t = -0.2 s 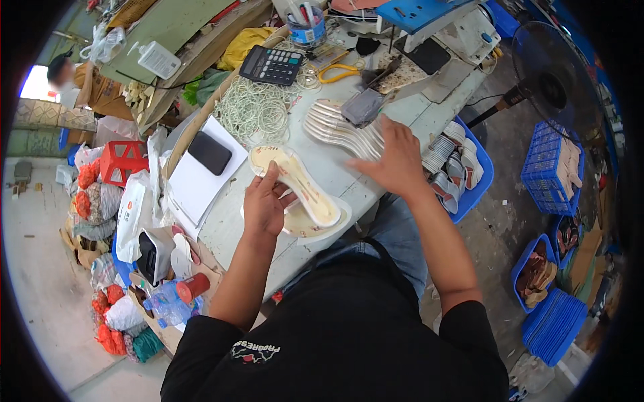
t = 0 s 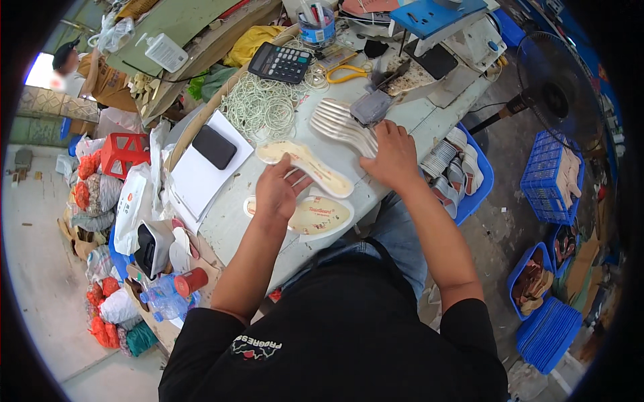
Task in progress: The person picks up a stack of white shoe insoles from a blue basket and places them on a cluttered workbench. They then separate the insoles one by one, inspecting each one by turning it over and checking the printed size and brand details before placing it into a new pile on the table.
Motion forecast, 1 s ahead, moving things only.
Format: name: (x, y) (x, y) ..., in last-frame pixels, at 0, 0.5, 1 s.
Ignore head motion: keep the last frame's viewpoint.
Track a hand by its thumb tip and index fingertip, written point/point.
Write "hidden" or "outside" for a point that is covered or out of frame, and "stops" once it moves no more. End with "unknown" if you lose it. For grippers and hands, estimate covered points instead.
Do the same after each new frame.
single white insole with cream underside: (306, 165) (323, 158) (308, 150)
stack of white insoles: (346, 129) (337, 144) (321, 141)
left hand: (287, 154)/(295, 151) (319, 132)/(341, 140) (272, 134)/(299, 119)
right hand: (366, 156)/(383, 125) (347, 165)/(363, 130) (333, 181)/(343, 139)

